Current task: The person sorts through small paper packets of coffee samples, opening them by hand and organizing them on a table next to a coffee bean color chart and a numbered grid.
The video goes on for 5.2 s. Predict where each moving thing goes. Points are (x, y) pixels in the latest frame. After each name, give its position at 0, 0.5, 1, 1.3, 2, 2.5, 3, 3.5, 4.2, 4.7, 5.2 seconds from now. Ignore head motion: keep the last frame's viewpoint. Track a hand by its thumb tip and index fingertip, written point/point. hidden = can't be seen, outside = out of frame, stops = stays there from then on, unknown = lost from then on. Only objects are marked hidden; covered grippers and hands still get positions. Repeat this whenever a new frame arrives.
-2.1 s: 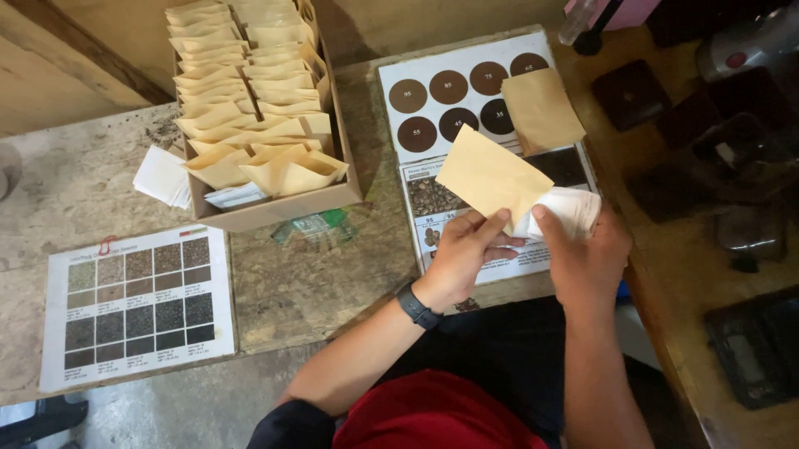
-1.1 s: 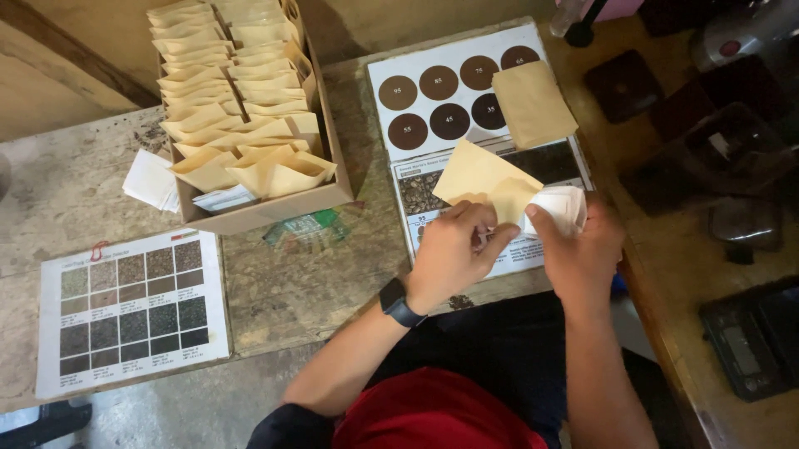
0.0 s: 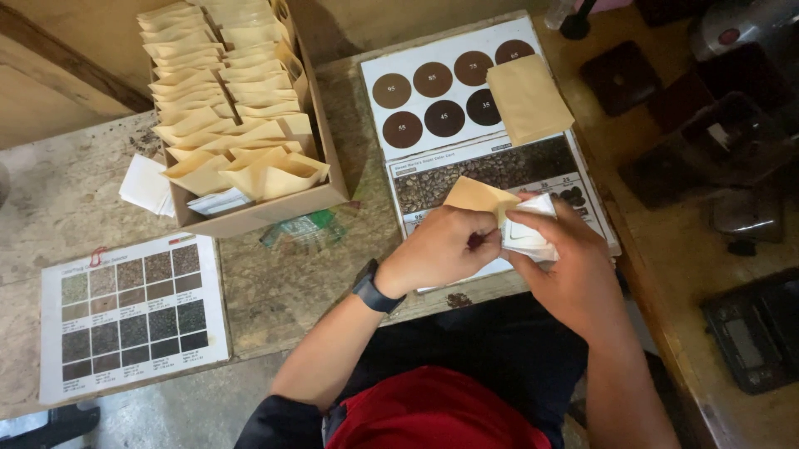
tan paper packet: (479, 200) (479, 197) (467, 191) (472, 185) (451, 207) (459, 212) (482, 196) (464, 197) (444, 198) (443, 201) (431, 201)
white drip coffee filter bag: (529, 228) (527, 233) (528, 228) (529, 218) (469, 265) (491, 266) (538, 236) (511, 236) (504, 230) (467, 247) (451, 254)
left hand: (494, 241)/(479, 249) (497, 238)/(480, 254) (497, 239)/(477, 246) (473, 193)/(480, 214) (452, 203)/(479, 195) (468, 211)/(487, 197) (511, 247)/(484, 258) (484, 236)/(476, 243) (481, 237)/(481, 245) (430, 189)/(465, 191) (449, 216)/(469, 189)
right hand: (508, 249)/(508, 213) (503, 245)/(511, 232) (506, 241)/(505, 224) (524, 228)/(508, 222) (488, 265)/(475, 251) (501, 237)/(498, 251) (523, 226)/(541, 246) (505, 238)/(513, 247) (492, 230)/(497, 224) (487, 241)/(474, 234) (472, 234)/(455, 230)

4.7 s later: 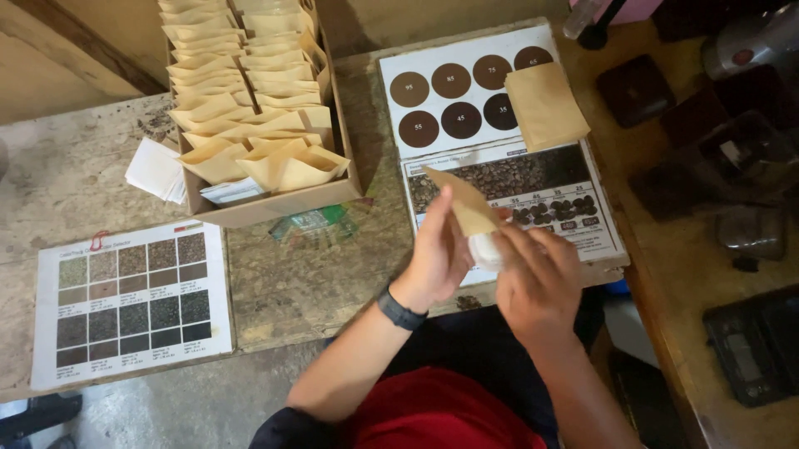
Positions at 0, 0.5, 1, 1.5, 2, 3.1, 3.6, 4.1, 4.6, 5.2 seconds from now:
tan paper packet: (462, 202) (448, 202) (489, 194) (478, 201) (486, 212) (398, 236) (322, 189) (208, 125) (214, 148) (217, 162)
white drip coffee filter bag: (484, 249) (469, 256) (514, 225) (506, 239) (499, 249) hidden hidden hidden hidden hidden
left hand: (450, 190)/(483, 194) (466, 218)/(486, 192) (506, 234)/(488, 224) (497, 234)/(486, 254) (489, 246)/(499, 237) (398, 275)/(398, 293) (199, 194)/(207, 183) (197, 198)/(195, 213) (200, 188)/(206, 200) (211, 191)/(214, 192)
right hand: (505, 245)/(493, 237) (492, 237)/(475, 232) (525, 225)/(516, 218) (515, 239)/(505, 227) (512, 251)/(502, 228) (426, 273)/(411, 250) (343, 198)/(360, 184) (238, 131)/(239, 94) (232, 145)/(212, 120) (247, 162)/(219, 147)

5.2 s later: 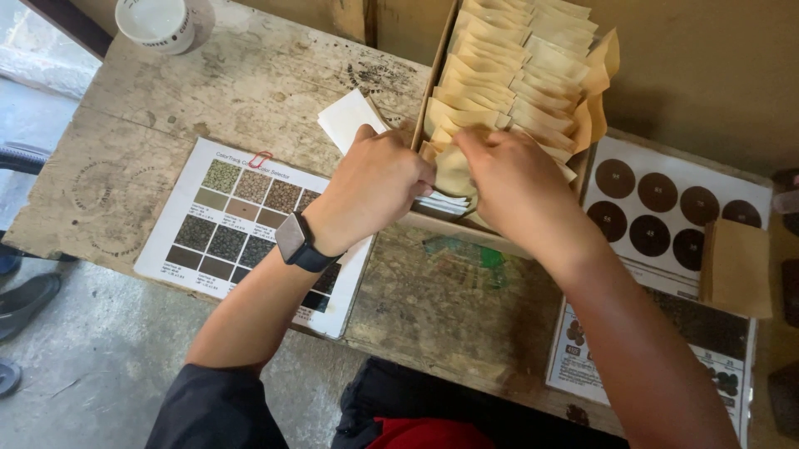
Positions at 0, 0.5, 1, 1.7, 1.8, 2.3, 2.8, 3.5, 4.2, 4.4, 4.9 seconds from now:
tan paper packet: (451, 170) (456, 178) (462, 188) stops
white drip coffee filter bag: hidden hidden hidden (451, 192) (460, 182) (561, 202) (658, 298) (695, 356) (696, 362) (694, 360) (702, 364)
left hand: (425, 191)/(426, 193) (425, 199)/(418, 205) (425, 196)/(420, 203) (443, 174)/(436, 180) (445, 170)/(440, 164) (427, 190)/(426, 211) (440, 189)/(462, 180) (694, 330)/(697, 327) (706, 289)/(703, 276) (706, 295)/(704, 277) (693, 296)/(689, 284)
right hand: (483, 187)/(465, 159) (463, 183)/(421, 119) (478, 210)/(469, 199) (471, 194)/(465, 191) (481, 186)/(475, 180) (586, 221)/(596, 207) (686, 320)/(689, 315) (713, 379)/(727, 381) (717, 388)/(738, 384) stops

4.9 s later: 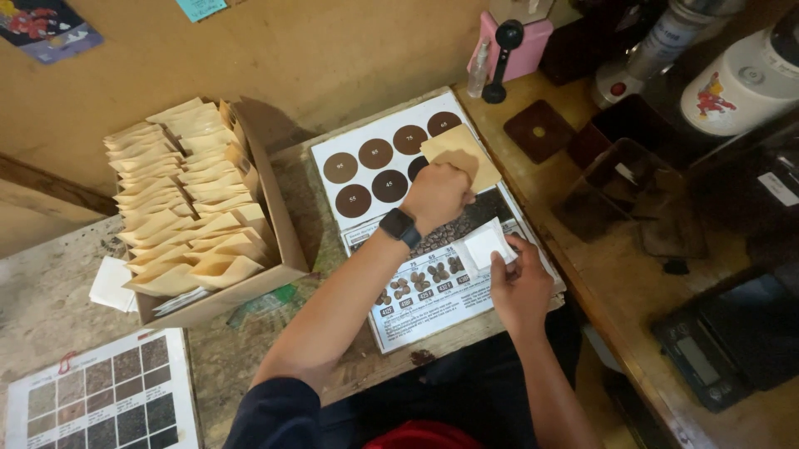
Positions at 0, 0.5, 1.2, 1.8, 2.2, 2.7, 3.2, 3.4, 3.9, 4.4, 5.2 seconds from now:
tan paper packet: (462, 157) (444, 159) (420, 240) (387, 251) (384, 251) (375, 254) (390, 261) (377, 250) (396, 257) (359, 273) (371, 274)
left hand: (467, 199)/(460, 193) (451, 178)/(443, 183) (412, 271)/(419, 272) (412, 280)/(408, 269) (411, 286)/(401, 273) (403, 272)/(399, 278) (400, 277)/(389, 285) (401, 276)/(388, 289) (373, 257)/(397, 266) (359, 257)/(372, 227) (376, 272)/(394, 247)
right hand: (495, 258)/(506, 240) (497, 256)/(510, 241) (427, 272)/(429, 257) (402, 296)/(403, 267) (400, 296)/(399, 269) (418, 293)/(412, 273) (427, 286)/(420, 279) (416, 283)/(400, 277) (420, 281)/(418, 288) (381, 311)/(387, 301) (388, 321)/(384, 315)

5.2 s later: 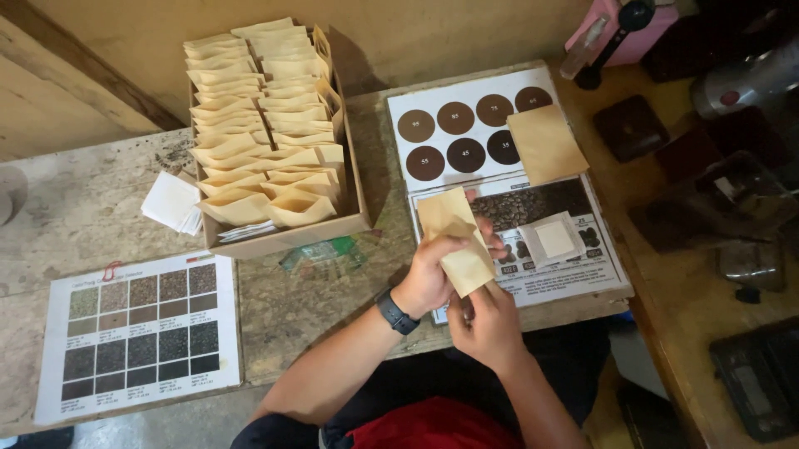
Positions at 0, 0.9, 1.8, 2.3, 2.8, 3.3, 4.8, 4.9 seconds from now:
white drip coffee filter bag: (553, 238) (553, 238) (553, 238) (553, 238) (552, 235) (550, 235) (466, 248) (464, 246)
tan paper packet: (456, 241) (455, 245) (451, 245) (446, 238) (441, 234) stops
left hand: (467, 239)/(487, 217) (449, 224)/(456, 188) (453, 223)/(450, 187) (439, 208)/(441, 195) (430, 199)/(437, 201) (425, 195)/(431, 199) (412, 190)/(431, 215) (412, 189)/(431, 216)
right hand: (457, 291)/(453, 284) (455, 290)/(460, 298) (454, 287)/(469, 301) (459, 283)/(458, 275) (557, 236)/(585, 233) (532, 247)/(572, 225) (486, 258)/(447, 246) (486, 259)/(448, 250)

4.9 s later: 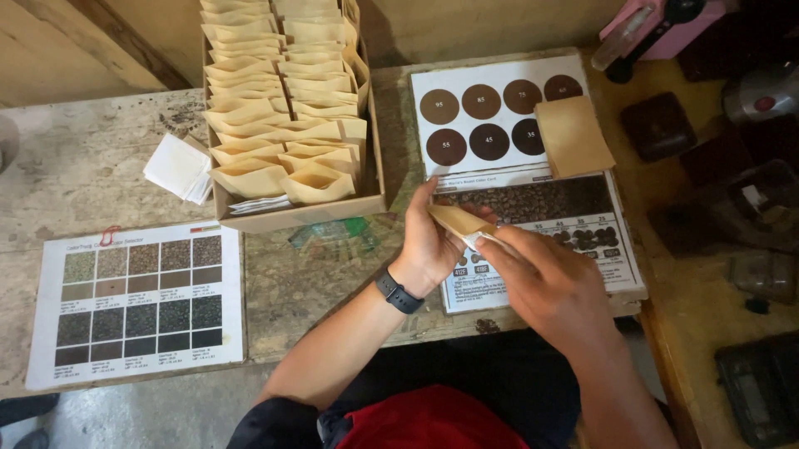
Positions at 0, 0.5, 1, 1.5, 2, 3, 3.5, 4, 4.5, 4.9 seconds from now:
white drip coffee filter bag: (489, 239) (500, 242) (492, 244) (543, 221) (534, 234) (524, 245) (520, 233) stops
tan paper packet: (458, 222) (459, 222) (459, 226) (479, 195) (489, 222) (487, 233) (482, 224) stops
left hand: (434, 175)/(450, 205) (438, 177)/(450, 206) (436, 182)/(454, 210) (474, 188)/(431, 183) (496, 229)/(488, 177) (486, 242)/(489, 209) (479, 232)/(481, 199) (475, 231)/(473, 196) stops
right hand: (512, 255)/(475, 242) (513, 255)/(473, 242) (499, 245)/(483, 242) (529, 214)/(530, 203) (522, 228)/(514, 206) (516, 237)/(501, 230) (509, 236)/(507, 204) (511, 245)/(493, 211) (506, 229)/(504, 224) (505, 224)/(509, 216)

